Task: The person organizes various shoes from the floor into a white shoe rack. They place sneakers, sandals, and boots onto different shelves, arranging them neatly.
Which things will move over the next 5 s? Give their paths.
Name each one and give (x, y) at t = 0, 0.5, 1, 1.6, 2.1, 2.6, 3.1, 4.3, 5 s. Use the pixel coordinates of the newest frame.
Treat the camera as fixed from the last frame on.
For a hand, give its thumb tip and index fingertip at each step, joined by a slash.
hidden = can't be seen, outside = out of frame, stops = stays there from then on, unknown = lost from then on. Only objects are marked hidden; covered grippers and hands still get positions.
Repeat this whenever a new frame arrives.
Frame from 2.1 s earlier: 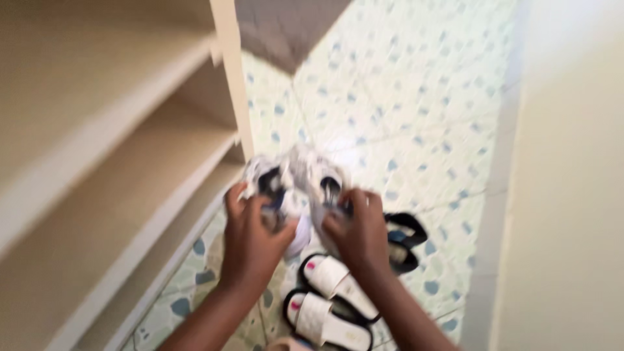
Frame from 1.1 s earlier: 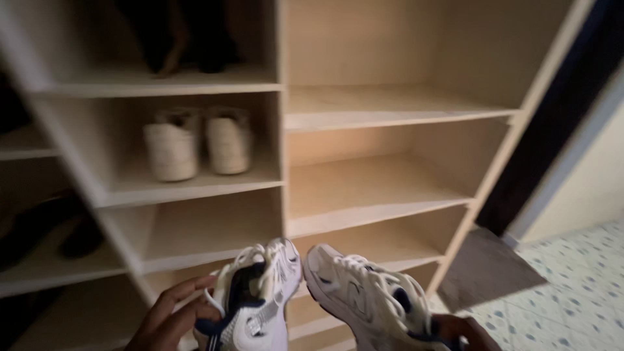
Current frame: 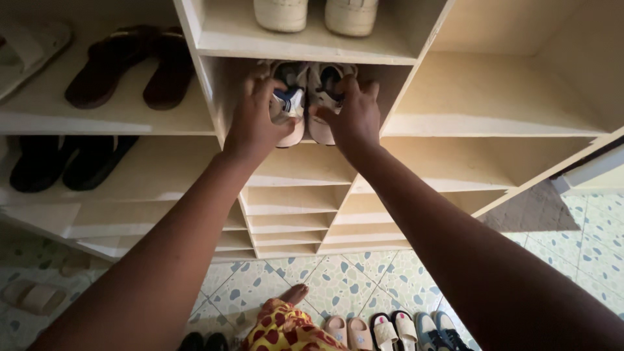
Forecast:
white and navy running sneaker: (288, 105) (283, 102) (285, 95) (289, 93) (276, 61) (276, 61) (276, 61) (276, 61) (270, 83)
white and navy running sneaker: (328, 99) (313, 75) (303, 26) outside outside outside outside hidden (324, 88)
plain white sneaker: (281, 15) (281, 15) (281, 15) (281, 15) (281, 15) outside outside outside outside
plain white sneaker: (351, 17) (351, 17) (351, 17) (351, 17) (351, 17) outside outside outside outside
left hand: (296, 123)/(280, 84) (299, 130)/(258, 76) (300, 119)/(262, 67) (305, 119)/(265, 66) (325, 69)/outside outside outside outside (281, 106)/(246, 60)
right hand: (317, 112)/(342, 86) (320, 127)/(358, 78) (326, 120)/(365, 68) (336, 137)/(383, 87) (405, 20)/outside outside outside outside (321, 121)/(351, 61)

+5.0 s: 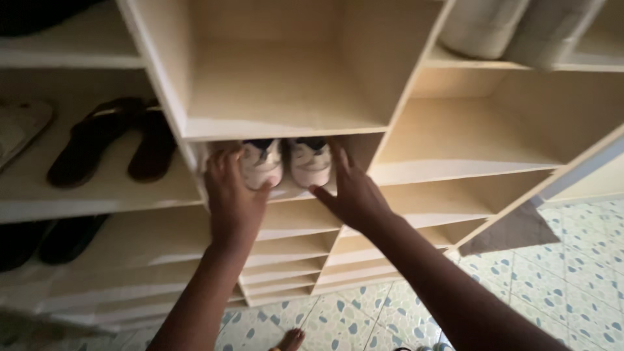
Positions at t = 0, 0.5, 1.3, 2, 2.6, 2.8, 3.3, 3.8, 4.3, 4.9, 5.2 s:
white and navy running sneaker: (261, 163) (264, 174) (191, 189) (236, 53) (231, 46) (230, 44) (227, 60) (260, 72) stops
white and navy running sneaker: (310, 163) (294, 173) (370, 204) (285, 58) (292, 45) (297, 43) (297, 54) (325, 63) stops
plain white sneaker: (480, 27) (480, 27) (480, 27) (480, 27) (480, 27) (480, 27) (480, 27) (480, 27) outside (542, 102) (297, 228)
plain white sneaker: (551, 32) (551, 32) (551, 32) (551, 32) (551, 32) (551, 32) (551, 32) (551, 32) outside outside (452, 208)
left hand: (272, 179)/(239, 146) (272, 179)/(251, 155) (226, 247)/(143, 160) (253, 75)/(217, 18) (254, 92)/(200, 11) (252, 94)/(194, 9) (248, 102)/(195, 25) (385, 28)/outside outside outside/(588, 43) (350, 264)/(327, 169)
right hand: (310, 190)/(331, 137) (293, 185)/(307, 152) (365, 266)/(425, 175) (277, 79)/(303, 19) (277, 90)/(315, 22) (282, 92)/(319, 19) (284, 98)/(313, 23) (447, 3)/outside (519, 7)/outside outside (483, 250)/(493, 191)

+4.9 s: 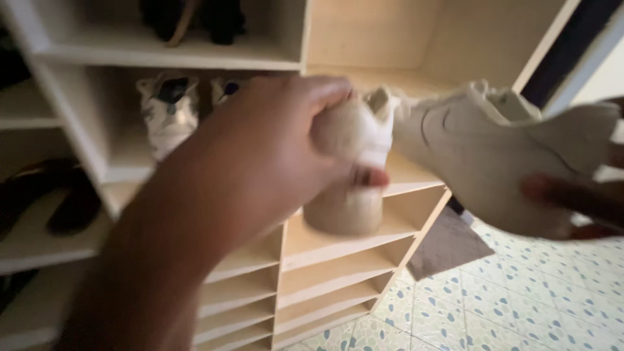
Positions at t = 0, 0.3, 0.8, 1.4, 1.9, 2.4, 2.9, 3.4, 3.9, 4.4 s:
plain white sneaker: (349, 161) (209, 274) (197, 226) (202, 210) (210, 206) (216, 208) (131, 190) stops
plain white sneaker: (507, 161) (328, 239) (238, 222) (240, 201) (245, 198) (249, 200) (189, 178) stops
left hand: (382, 186)/(353, 130) (236, 289)/(228, 223) (227, 249)/(207, 228) (223, 220)/(208, 201) (220, 221)/(203, 190) (221, 224)/(208, 189) (245, 239)/(229, 202) (390, 283)/(391, 260) (476, 346)/(474, 325) outside
right hand: (521, 179)/(550, 146) (361, 263)/(374, 217) (237, 244)/(262, 209) (241, 216)/(263, 184) (250, 216)/(270, 177) (253, 215)/(271, 178) (280, 233)/(293, 203) (488, 307)/(485, 310) outside outside

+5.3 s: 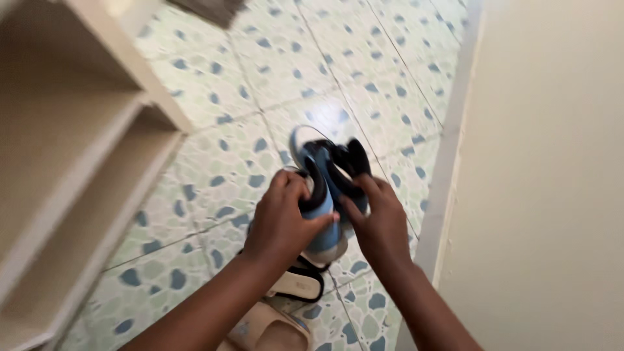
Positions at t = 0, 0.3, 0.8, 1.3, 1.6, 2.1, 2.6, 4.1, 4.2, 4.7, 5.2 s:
blue high-top sneaker: (317, 214) (227, 263) outside hidden hidden hidden hidden hidden hidden hidden hidden
blue high-top sneaker: (333, 171) (281, 211) outside hidden hidden hidden hidden hidden hidden hidden hidden
left hand: (329, 217)/(301, 199) outside/(157, 308) unknown
right hand: (342, 200)/(355, 184) (262, 281)/(306, 238) unknown

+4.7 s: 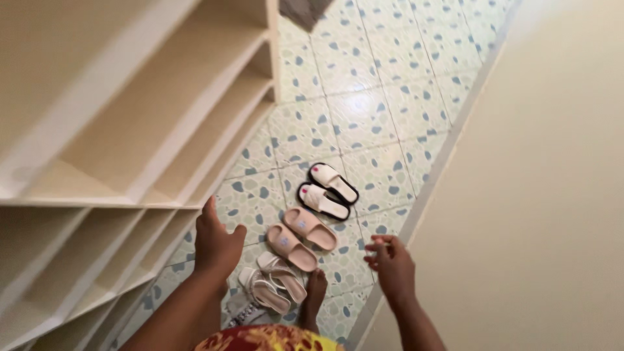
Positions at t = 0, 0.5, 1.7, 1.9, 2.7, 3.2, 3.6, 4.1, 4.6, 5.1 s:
white slide with black sole: (323, 201) (323, 201) (316, 193) (300, 199) (119, 331) (47, 295) (18, 294) outside outside outside
white slide with black sole: (333, 183) (333, 183) (335, 175) (334, 183) (191, 264) (66, 241) (36, 249) (12, 267) (1, 239) (4, 239)
left hand: (242, 227)/(209, 196) (311, 206)/(295, 183) (312, 194)/(296, 184) (296, 204)/(279, 190) (98, 318)/(57, 329) outside outside outside (9, 312)/outside (13, 303)/outside
right hand: (378, 240)/(371, 239) (365, 224)/(364, 225) (340, 196)/(352, 182) (333, 205)/(347, 190) (225, 279)/(229, 236) (86, 280)/(106, 226) (39, 287)/(47, 241) (45, 316)/outside (32, 286)/outside (40, 280)/outside

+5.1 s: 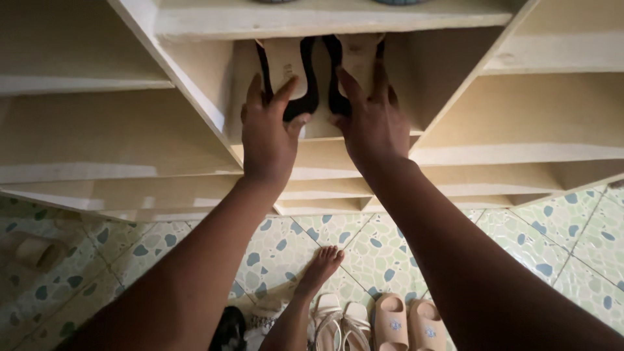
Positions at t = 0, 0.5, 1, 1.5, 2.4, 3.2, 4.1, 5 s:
white slide with black sole: (288, 76) (279, 71) (229, 39) stops
white slide with black sole: (355, 68) (346, 64) (315, 45) stops
white strappy heeled sandal: (328, 324) (328, 324) (328, 324) (328, 324) (342, 324) (339, 300) (230, 146) (241, 123)
white strappy heeled sandal: (356, 328) (356, 328) (356, 328) (356, 328) (352, 329) (404, 304) (318, 133) (320, 114)
left hand: (306, 116)/(292, 72) (302, 112)/(287, 70) (302, 173)/(254, 122) (352, 333)/(337, 299) (335, 335)/(329, 338) (295, 315)/(287, 295) (241, 145)/(243, 147) (267, 117)/(234, 101)
right hand: (331, 122)/(340, 66) (327, 116)/(336, 59) (330, 152)/(363, 91) outside/(401, 337) outside/(367, 349) (472, 342)/(450, 313) (315, 156)/(336, 133) (307, 124)/(308, 112)

